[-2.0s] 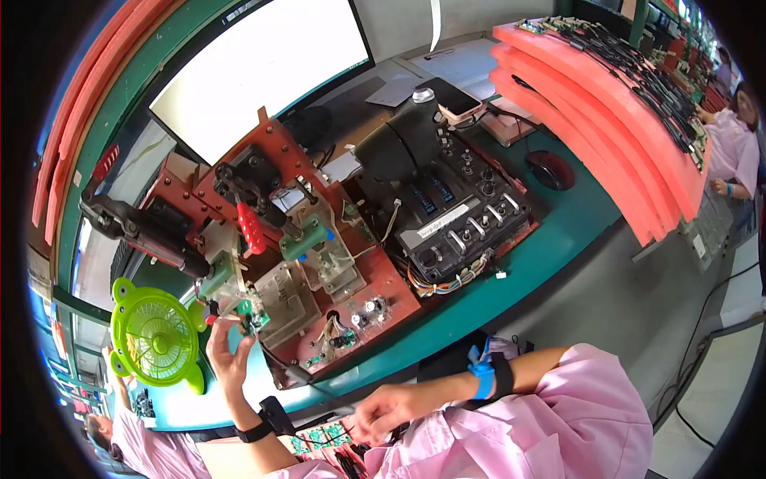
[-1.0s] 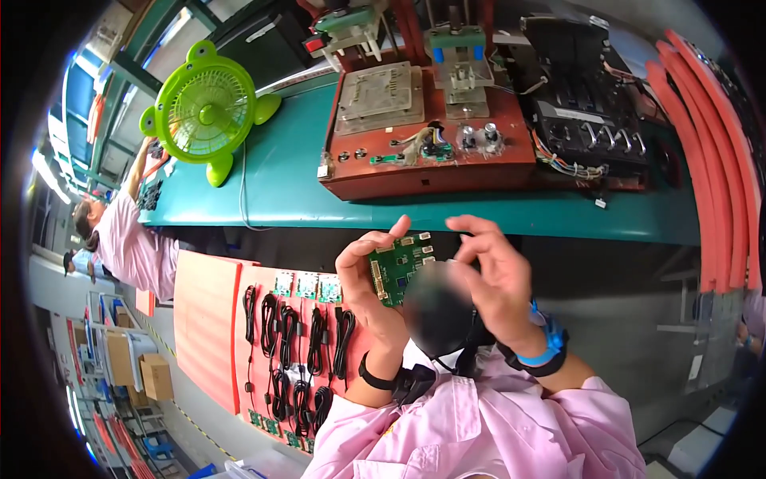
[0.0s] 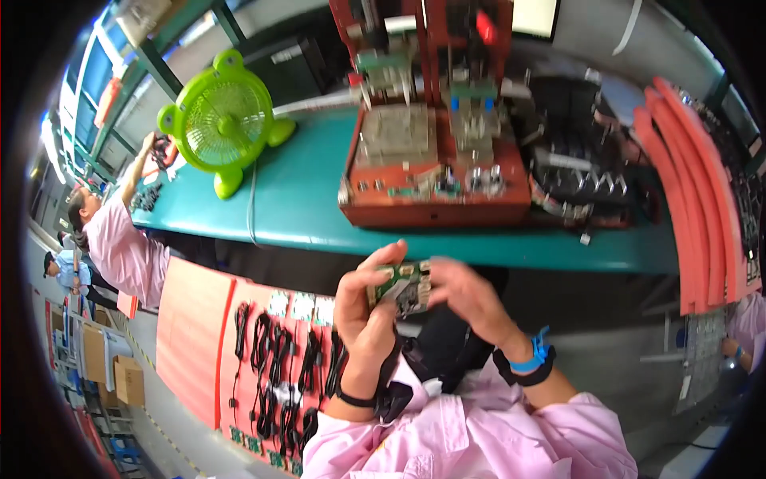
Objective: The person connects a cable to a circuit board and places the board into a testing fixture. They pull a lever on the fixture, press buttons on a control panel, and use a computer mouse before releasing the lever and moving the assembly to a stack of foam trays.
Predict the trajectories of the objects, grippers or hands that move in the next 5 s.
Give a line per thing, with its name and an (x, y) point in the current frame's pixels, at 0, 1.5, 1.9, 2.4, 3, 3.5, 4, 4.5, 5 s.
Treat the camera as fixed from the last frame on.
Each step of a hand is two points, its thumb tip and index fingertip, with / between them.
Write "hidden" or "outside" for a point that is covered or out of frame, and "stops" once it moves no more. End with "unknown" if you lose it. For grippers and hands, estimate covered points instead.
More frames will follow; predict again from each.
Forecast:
green circuit board with black USB cable: (402, 290) hidden hidden hidden hidden hidden outside hidden hidden
right hand: (439, 300)/(426, 278) (694, 214)/(682, 210) outside unknown

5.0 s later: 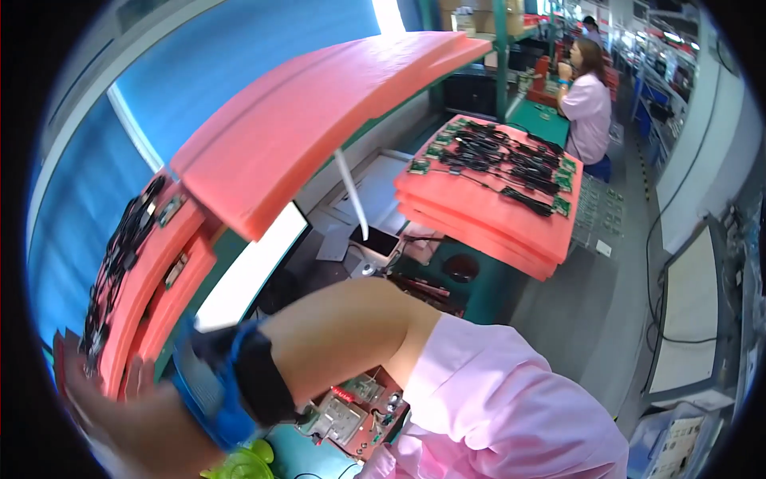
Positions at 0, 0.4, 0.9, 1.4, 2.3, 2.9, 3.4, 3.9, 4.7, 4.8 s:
left hand: (151, 412)/(128, 375) (223, 257)/(214, 205) (224, 205)/(207, 176) (431, 362)/(385, 260) (438, 407)/(438, 371) (413, 389)/(408, 361) (360, 415)/(343, 393) outside outside outside
right hand: (112, 429)/(100, 402) (361, 365)/(361, 335) (480, 238)/(406, 324) (481, 450)/(465, 477) (429, 399)/(428, 392) (432, 390)/(432, 388) (437, 380)/(432, 372) (423, 421)/(416, 418) (445, 440)/(442, 438) (455, 436)/(450, 435)

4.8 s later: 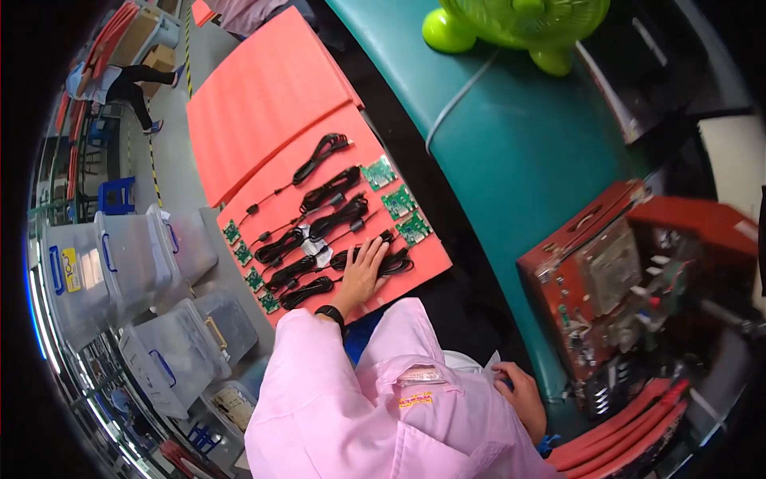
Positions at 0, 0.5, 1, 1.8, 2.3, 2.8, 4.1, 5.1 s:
green circuit board with black USB cable: (604, 473) (604, 473) (604, 473) outside outside (514, 418) (506, 284) (549, 285)
left hand: (387, 278)/(384, 246) (384, 261)/(379, 230) (522, 367)/(535, 367) (542, 372)/(549, 371) (532, 409)/(550, 395) (535, 360)/(568, 333) (558, 234)/(592, 234) (601, 248)/(617, 249)
right hand: (496, 382)/(498, 372) (480, 372)/(487, 365) outside (622, 476)/(621, 474) outside (494, 467)/(491, 438) (445, 358)/(454, 338) (449, 359)/(449, 336)

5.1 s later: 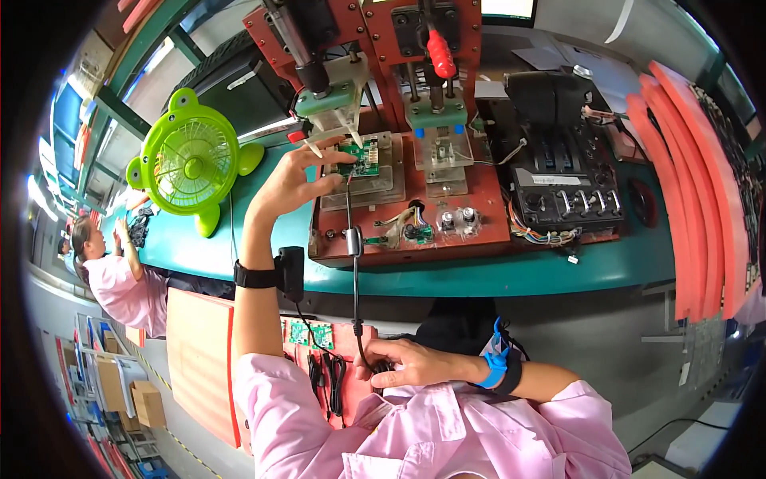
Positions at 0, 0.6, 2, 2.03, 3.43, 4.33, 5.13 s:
green circuit board with black USB cable: (356, 249) (349, 240) (355, 249) (358, 249) (390, 333) (395, 318) (389, 301)
left hand: (337, 182)/(349, 162) (329, 176)/(340, 152) (316, 176)/(326, 157) (308, 167)/(318, 149) (332, 338)/(330, 317) (334, 306)/(320, 296) (320, 261)/(308, 265)
right hand: (375, 386)/(362, 370) (371, 384)/(360, 370) (365, 363)/(355, 359) (370, 362)/(359, 353) (387, 348)/(379, 341) (369, 334)/(359, 344) (438, 303)/(435, 301)

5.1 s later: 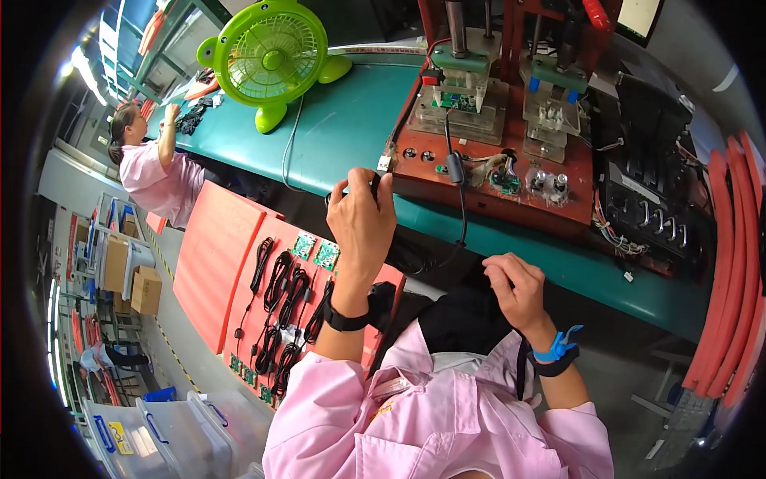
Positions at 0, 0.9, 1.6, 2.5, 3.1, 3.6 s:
green circuit board with black USB cable: (449, 245) (393, 250) (397, 232) (398, 249) stops
left hand: (387, 180)/(373, 179) (349, 171)/(358, 174) (346, 182)/(360, 179) unknown
right hand: (494, 267)/(491, 264) (453, 291)/(448, 274) (411, 219)/(398, 216) (528, 238)/(525, 256) (527, 233)/(522, 249) (523, 229)/(517, 244)

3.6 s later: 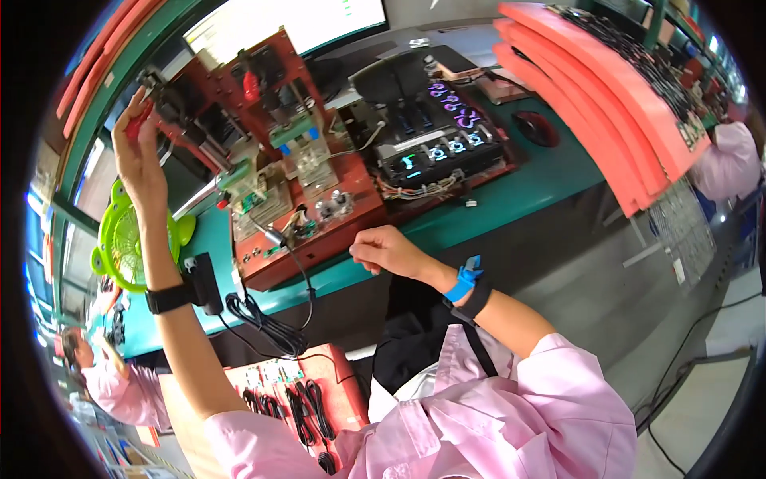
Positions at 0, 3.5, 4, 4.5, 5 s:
red-handled toggle clamp lever: (138, 120) hidden hidden (122, 100) (143, 113)

